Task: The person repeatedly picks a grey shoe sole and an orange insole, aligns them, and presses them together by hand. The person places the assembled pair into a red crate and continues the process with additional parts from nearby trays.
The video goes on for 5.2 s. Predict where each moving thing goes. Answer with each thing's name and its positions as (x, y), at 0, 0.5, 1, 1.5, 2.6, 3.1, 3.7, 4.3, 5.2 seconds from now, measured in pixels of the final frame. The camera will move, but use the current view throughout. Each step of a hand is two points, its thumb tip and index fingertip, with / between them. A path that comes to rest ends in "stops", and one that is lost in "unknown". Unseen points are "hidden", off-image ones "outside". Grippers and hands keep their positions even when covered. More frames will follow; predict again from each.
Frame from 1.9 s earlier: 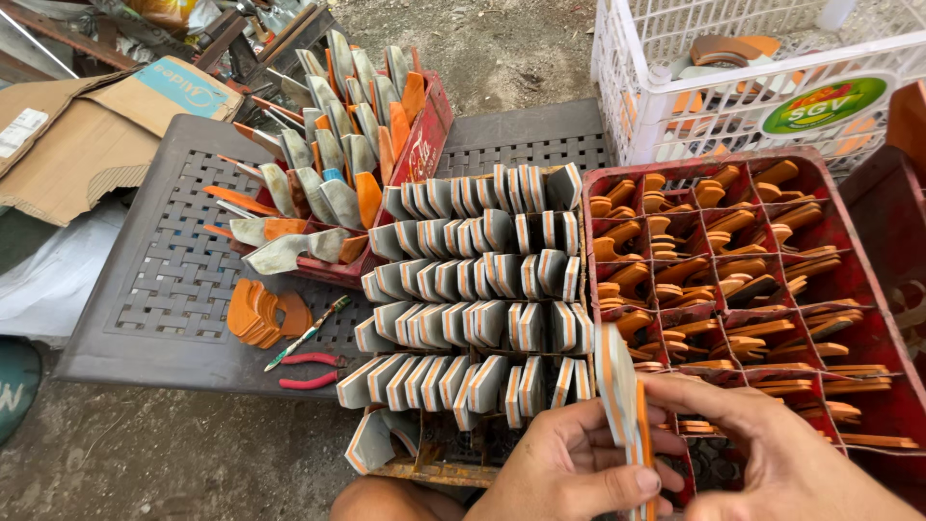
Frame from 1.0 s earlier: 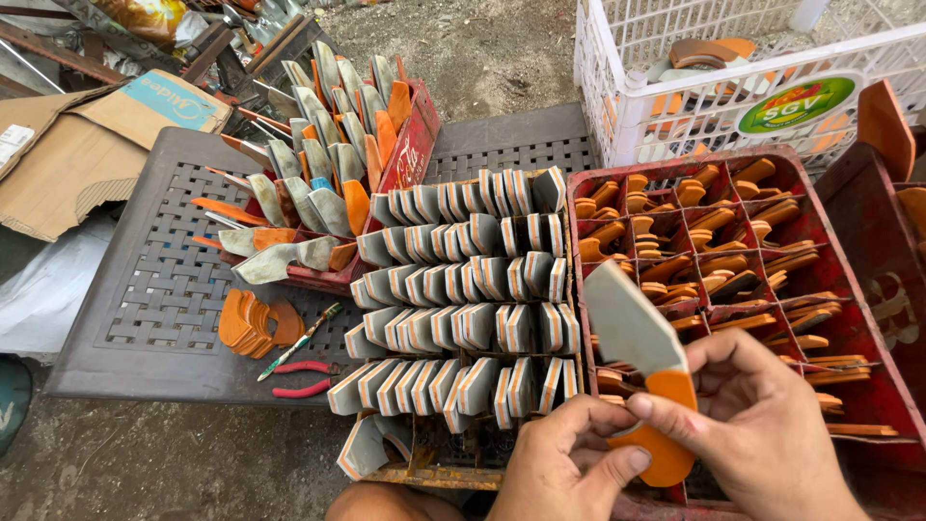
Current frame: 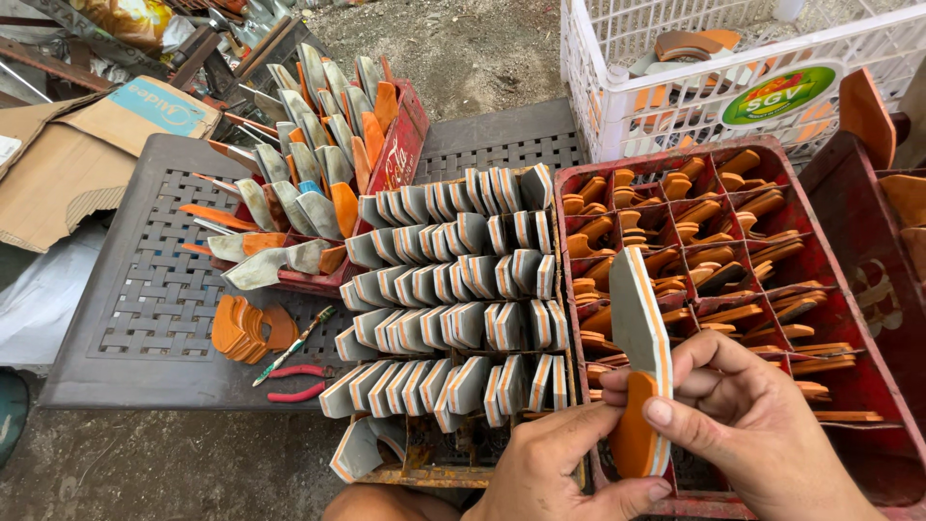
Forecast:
grey layered sole piece: (644, 347) (648, 343) (654, 335) (643, 365) (674, 439) (629, 406) (642, 402) (599, 402) (613, 409)
curved orange insole piece: (634, 427) (637, 422) (641, 416) (642, 438) hidden hidden hidden (629, 447) (636, 489)
left hand: (663, 500)/(632, 426) (661, 487)/(624, 390) (624, 455)/(621, 430) (649, 481)/(645, 455) (645, 482)/(643, 402) (654, 473)/(669, 448) (641, 447)/(634, 394) (622, 473)/(632, 434) (640, 458)/(649, 425)
right hand: (666, 406)/(672, 391) (664, 394)/(678, 382) (678, 401)/(647, 348) (664, 402)/(645, 363) (635, 476)/(621, 408) (617, 440)/(607, 397) (614, 423)/(605, 387) (635, 430)/(611, 410) (639, 447)/(590, 387)

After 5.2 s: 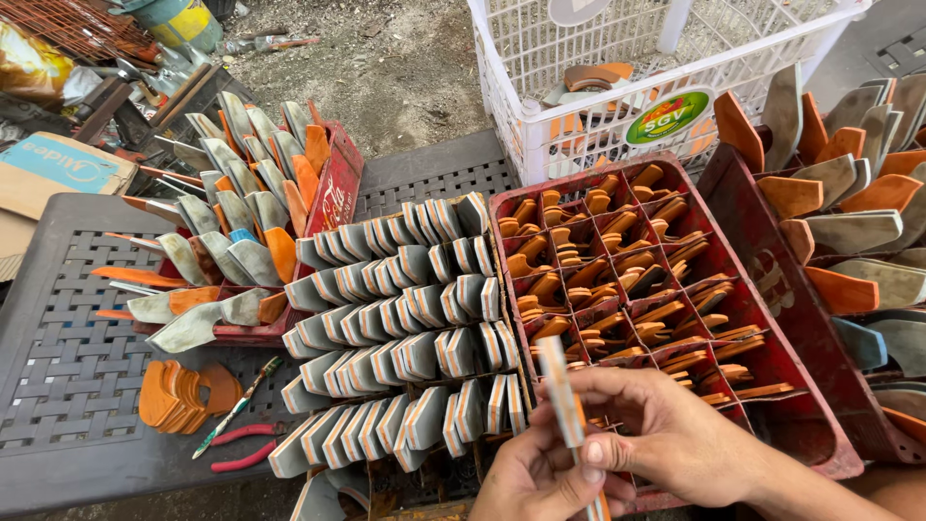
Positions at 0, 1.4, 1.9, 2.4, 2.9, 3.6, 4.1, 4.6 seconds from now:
grey layered sole piece: (567, 417) (727, 307) (705, 327) (690, 338) (652, 370) (695, 413) (614, 368) (640, 365)
curved orange insole piece: (596, 492) (692, 401) (675, 419) hidden hidden hidden (628, 371) hidden
curved orange insole piece with dark stain: hidden hidden (527, 452) (533, 450) (520, 462) (593, 458) (552, 447) (553, 432)
left hand: (598, 461)/(604, 427) (489, 484)/(486, 473) (516, 463)/(513, 464) (526, 466)/(517, 467) (487, 480)/(490, 450) (566, 471)/(575, 445) (526, 435)/(553, 436) (566, 453)/(547, 402)
right hand: (592, 451)/(544, 399) (678, 334)/(654, 317) (663, 355)/(641, 326) (650, 360)/(633, 327) (601, 411)/(614, 418) (603, 447)/(633, 445) (615, 388)/(597, 362) (625, 392)/(598, 358)

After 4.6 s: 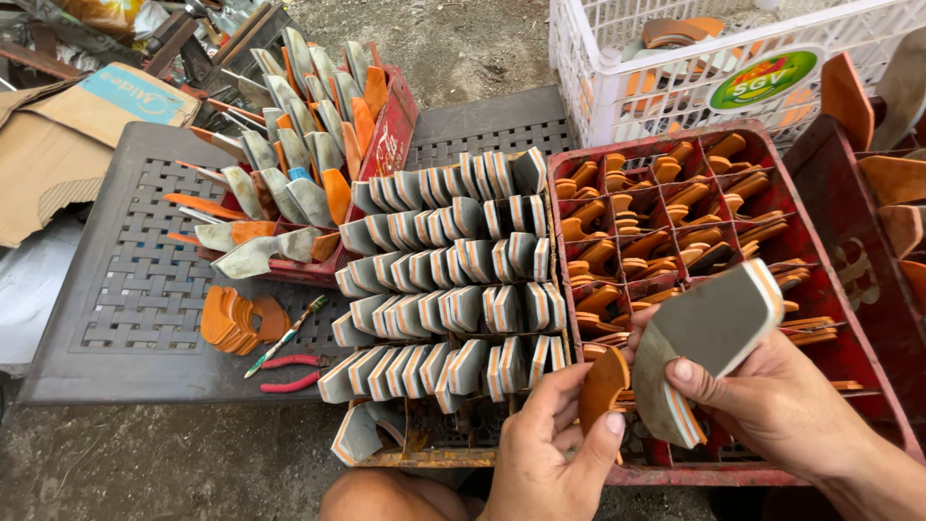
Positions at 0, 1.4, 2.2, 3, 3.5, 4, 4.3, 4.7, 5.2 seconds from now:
grey layered sole piece: (700, 340) (656, 366) (660, 374) (634, 337) (640, 349) (680, 324) (672, 334) (670, 372) (630, 354)
curved orange insole piece: hidden hidden hidden hidden hidden (642, 400) (645, 418) (661, 444) (625, 432)
curved orange insole piece with dark stain: (602, 397) (607, 398) (616, 395) (605, 383) (606, 383) (614, 402) (620, 415) (629, 436) hidden
left hand: (616, 418)/(596, 367) (623, 417)/(611, 379) (636, 430)/(635, 380) (627, 414)/(637, 391) (632, 421)/(641, 395) (637, 417)/(624, 383) (646, 441)/(626, 432) outside/(662, 417) (676, 479)/(637, 429)
right hand: (681, 366)/(652, 330) (626, 394)/(615, 374) (625, 396)/(618, 365) (620, 382)/(607, 338) (619, 386)/(608, 348) (653, 374)/(632, 355) (654, 385)/(639, 359) (683, 414)/(622, 335) (667, 405)/(666, 397)

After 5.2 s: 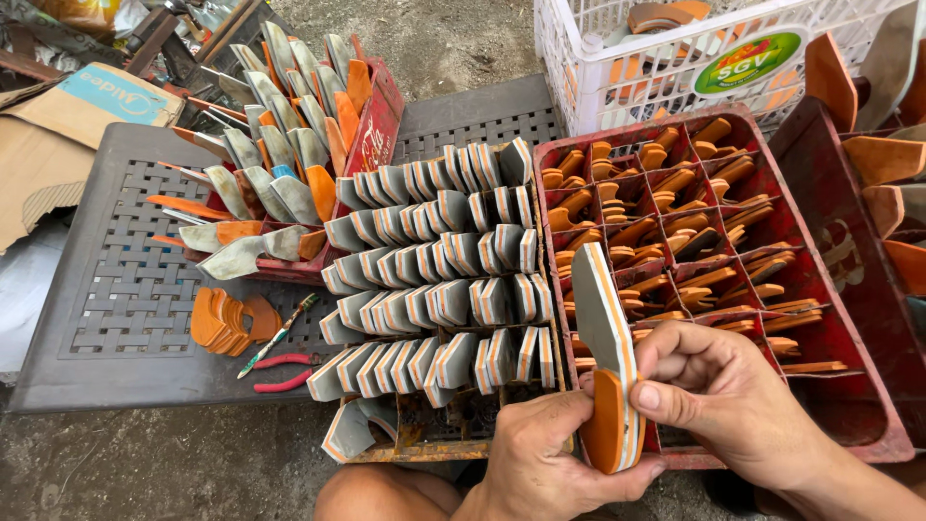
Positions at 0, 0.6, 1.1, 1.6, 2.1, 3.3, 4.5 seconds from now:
grey layered sole piece: (608, 344) (587, 317) (633, 351) (717, 366) (739, 443) outside hidden
curved orange insole piece: (605, 423) (601, 393) (631, 408) hidden hidden hidden hidden
curved orange insole piece with dark stain: hidden hidden (594, 423) (649, 426) (703, 470) outside hidden
left hand: (655, 467)/(616, 419) (644, 406)/(594, 379) (635, 435)/(614, 413) (591, 372)/(683, 394) (662, 381)/(712, 407) (583, 436)/(600, 432) (501, 414)/(486, 400)
right hand: (644, 393)/(645, 386) (634, 396)/(616, 346) (654, 380)/(635, 307) (764, 330)/(682, 377) (763, 338)/(714, 419) outside (617, 416)/(601, 396)

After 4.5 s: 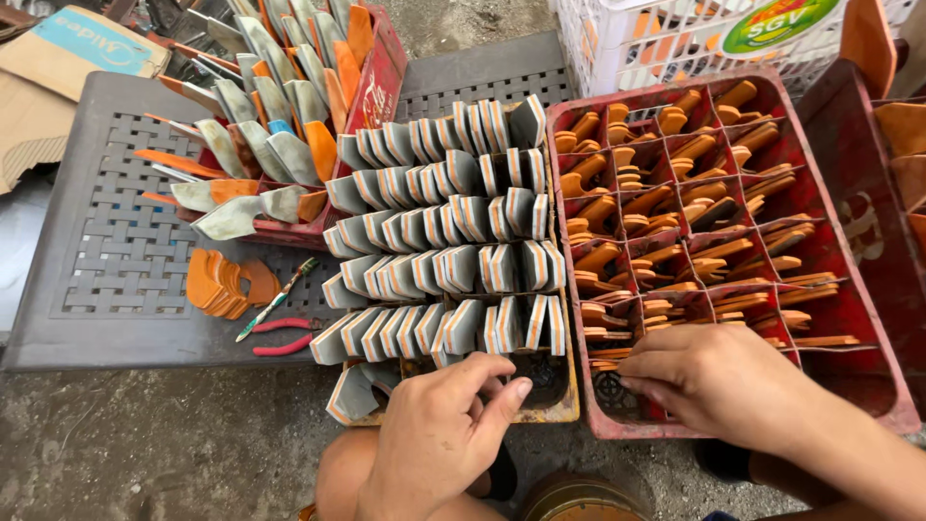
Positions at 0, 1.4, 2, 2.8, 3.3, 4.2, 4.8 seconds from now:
grey layered sole piece: (357, 391) (274, 486) (597, 333) (570, 329) (572, 331) (601, 333) (597, 335)
curved orange insole piece: hidden (697, 365) (666, 374) (621, 369) (622, 371) (632, 374) (634, 377)
left hand: (525, 386)/(509, 372) (289, 477)/(276, 373) (538, 343)/(556, 256) (537, 347)/(547, 266) (540, 348)/(551, 269) (640, 408)/(648, 365) (635, 411)/(655, 368)
right hand: (641, 389)/(624, 369) (742, 300)/(741, 310) (669, 379)/(673, 316) (615, 377)/(616, 316) (612, 375)/(613, 316) (657, 461)/(613, 291) (637, 450)/(594, 331)

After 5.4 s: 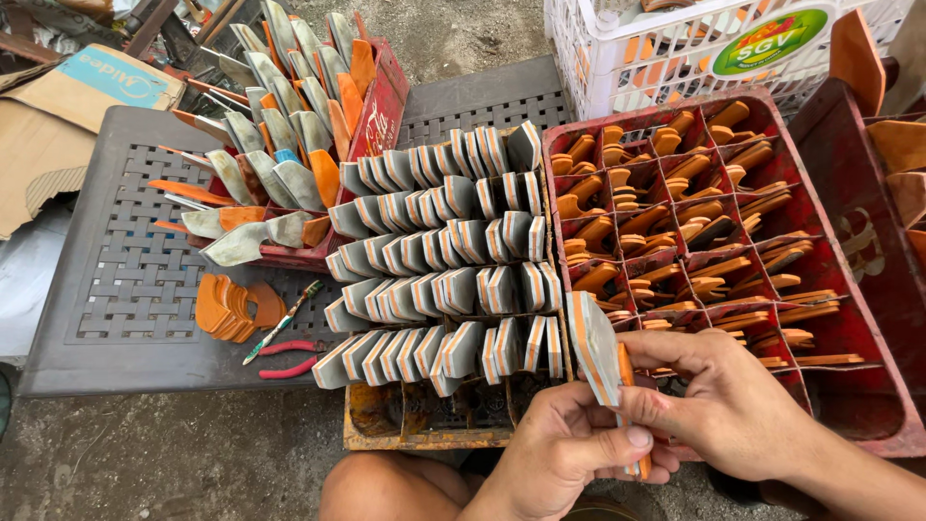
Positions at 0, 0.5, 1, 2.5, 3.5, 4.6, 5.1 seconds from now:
grey layered sole piece: (599, 363) (615, 319) (640, 316) (648, 303) (658, 326) (777, 251) (801, 245)
curved orange insole piece: (629, 385) (635, 396) (632, 398) (616, 377) hidden hidden (774, 369)
left hand: (640, 431)/(660, 412) (632, 423)/(638, 396) (654, 495)/(617, 376) (628, 416)/(601, 339) (590, 390)/(642, 428) (611, 399)/(605, 382) (626, 408)/(603, 408)
right hand: (626, 398)/(604, 363) (645, 370)/(648, 361) (658, 373)/(664, 363) (652, 388)/(683, 366) (664, 366)/(628, 323) (744, 282)/(702, 245) (778, 273)/(737, 244)

